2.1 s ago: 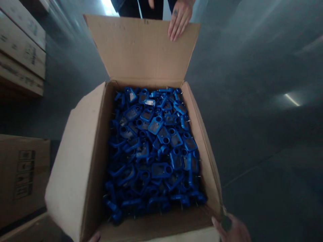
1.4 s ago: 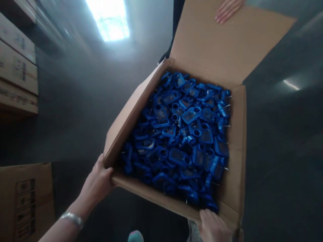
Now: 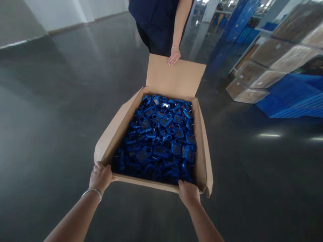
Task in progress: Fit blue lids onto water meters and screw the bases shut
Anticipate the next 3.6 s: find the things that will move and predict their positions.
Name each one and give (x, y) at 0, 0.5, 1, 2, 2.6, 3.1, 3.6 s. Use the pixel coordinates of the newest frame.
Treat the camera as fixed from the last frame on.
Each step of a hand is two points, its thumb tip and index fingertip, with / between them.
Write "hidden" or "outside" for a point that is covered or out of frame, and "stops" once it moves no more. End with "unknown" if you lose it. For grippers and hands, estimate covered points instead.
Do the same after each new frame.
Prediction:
open cardboard box of blue lids: (157, 138) (158, 134) (157, 136) (157, 140) (157, 138) (157, 128) (160, 99)
right hand: (178, 187)/(181, 185) (178, 185)/(181, 182) (178, 186)/(179, 183) (181, 186)/(181, 183) (178, 188)/(181, 185) (178, 173)/(180, 172) (178, 124)/(178, 124)

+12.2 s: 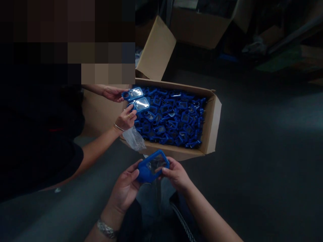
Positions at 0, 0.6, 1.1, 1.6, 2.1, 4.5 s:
open cardboard box of blue lids: (167, 120) (167, 120) (167, 120) (167, 120) (167, 120) (148, 126)
blue meter lid with clear window: (152, 167) (158, 165) (160, 170) (157, 176) (161, 170) hidden
left hand: (141, 170)/(142, 162) (144, 170)/(145, 160) (148, 170)/(151, 163) (155, 173)/(152, 172) (160, 181)/(163, 187) unknown
right hand: (162, 171)/(160, 162) (169, 170)/(167, 157) (172, 172)/(168, 161) (165, 171)/(161, 163) (174, 184)/(163, 157) (122, 158)/(126, 155)

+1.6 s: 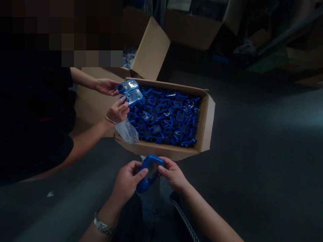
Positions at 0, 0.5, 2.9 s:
open cardboard box of blue lids: (163, 118) (163, 118) (144, 125)
blue meter lid with clear window: (150, 172) (154, 167) hidden
left hand: (148, 169)/(146, 169) (153, 177)/(157, 183) unknown
right hand: (158, 167)/(155, 160) (166, 179)/(157, 154) (117, 157)/(121, 155)

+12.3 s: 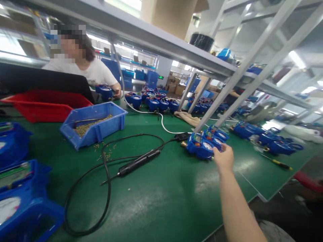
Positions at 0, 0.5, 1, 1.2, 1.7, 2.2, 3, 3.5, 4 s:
blue meter lid with clear window: hidden hidden outside outside (70, 194) (43, 222) (122, 228) outside outside
blue water meter with exposed display: (200, 147) (199, 151) (190, 152) (186, 170) (126, 212) (100, 213) (95, 200) stops
right hand: (211, 146)/(217, 143) (205, 150)/(205, 152) (193, 149)/(194, 146) (188, 168)/(190, 163) (132, 206)/(145, 189) (110, 220)/(137, 175) (138, 204)/(106, 215) (128, 221)/(95, 237) (130, 219)/outside

